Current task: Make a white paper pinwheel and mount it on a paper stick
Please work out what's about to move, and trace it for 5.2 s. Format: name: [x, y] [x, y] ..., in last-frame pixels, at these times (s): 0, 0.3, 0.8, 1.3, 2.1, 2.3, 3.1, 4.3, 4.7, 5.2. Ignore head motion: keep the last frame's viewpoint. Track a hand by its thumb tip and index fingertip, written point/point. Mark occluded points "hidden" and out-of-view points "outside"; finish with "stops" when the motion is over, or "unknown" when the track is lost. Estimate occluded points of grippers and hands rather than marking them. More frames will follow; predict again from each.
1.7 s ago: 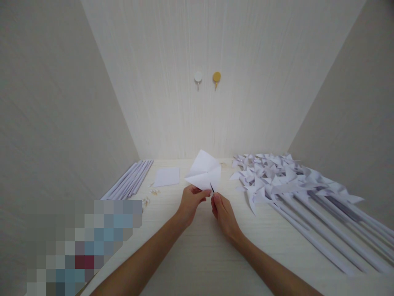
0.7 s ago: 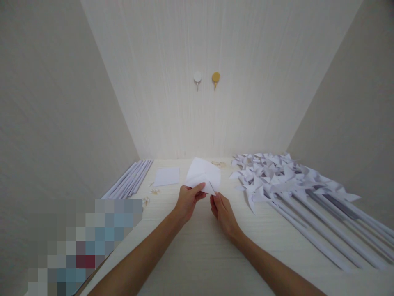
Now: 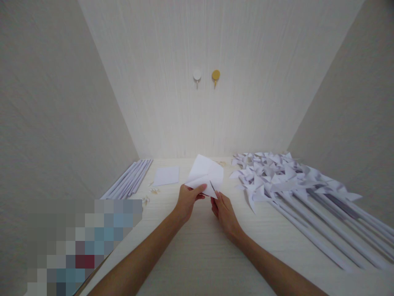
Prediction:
creased white paper square: [204, 174] [204, 174] [205, 174] [206, 175] [211, 175] [207, 176] [191, 162] [195, 167] stops
small scissors: [214, 190] [214, 190] [215, 190] [216, 193] [229, 188] [230, 188] [209, 189] stops
left hand: [208, 185]/[207, 182] [208, 185]/[207, 183] [208, 185]/[207, 184] [209, 187]/[208, 186] [207, 184]/[205, 183] [200, 184]/[199, 185] [196, 173]/[195, 175] [200, 179]/[200, 181] stops
right hand: [214, 190]/[213, 203] [214, 189]/[212, 202] [214, 191]/[212, 203] [212, 190]/[212, 203] [216, 188]/[219, 196] [217, 187]/[219, 193] [209, 193]/[203, 202] [208, 194]/[206, 207] stops

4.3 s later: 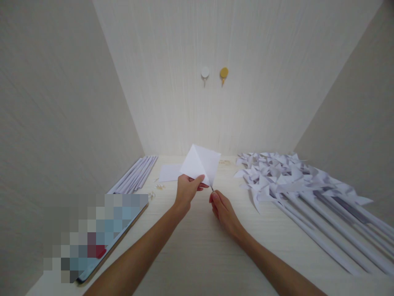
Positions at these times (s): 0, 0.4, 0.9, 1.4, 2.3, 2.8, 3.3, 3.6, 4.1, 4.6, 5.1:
creased white paper square: [201, 164] [202, 165] [202, 165] [203, 165] [202, 167] [207, 168] [209, 169] [209, 170] [210, 170] stops
left hand: [206, 177]/[205, 179] [206, 176]/[205, 179] [207, 177]/[207, 180] [207, 177]/[206, 181] [207, 177]/[206, 182] [209, 180]/[209, 183] [211, 182]/[211, 186] [212, 182]/[211, 186] [212, 183]/[212, 187] [213, 185]/[213, 190] [214, 186]/[215, 191]

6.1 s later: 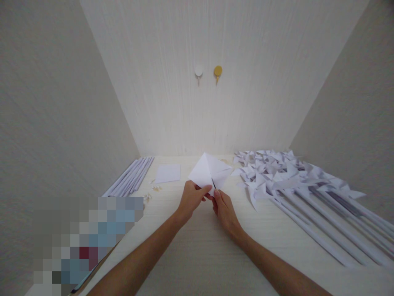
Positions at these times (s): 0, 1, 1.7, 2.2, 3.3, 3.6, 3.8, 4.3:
creased white paper square: [209, 172] [207, 170] [191, 165] [197, 167] [201, 170] [210, 176] [204, 169] [200, 163]
small scissors: [215, 187] [214, 187] [212, 187] [212, 187] [217, 185] [230, 182] [226, 182] [214, 187]
left hand: [212, 187]/[212, 193] [211, 184]/[210, 188] [200, 175]/[198, 175] [208, 180]/[204, 181] [196, 175]/[194, 176] [209, 186]/[207, 186] [204, 177]/[202, 183] [206, 175]/[203, 179]
right hand: [214, 188]/[213, 202] [213, 189]/[212, 202] [212, 190]/[211, 203] [212, 190]/[210, 203] [216, 189]/[215, 202] [228, 183]/[225, 196] [225, 185]/[220, 195] [215, 192]/[212, 206]

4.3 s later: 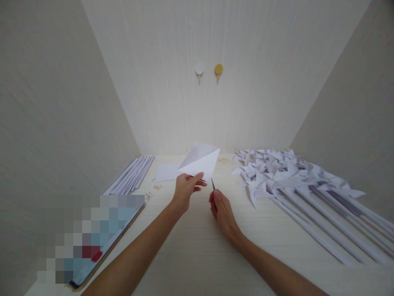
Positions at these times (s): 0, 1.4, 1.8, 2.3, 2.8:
creased white paper square: [200, 161] [205, 165] [205, 166] [206, 166] [207, 169]
left hand: [206, 173]/[203, 177] [210, 178]/[207, 180] [210, 178]/[207, 180] [210, 178]/[207, 179] [212, 181]/[210, 183]

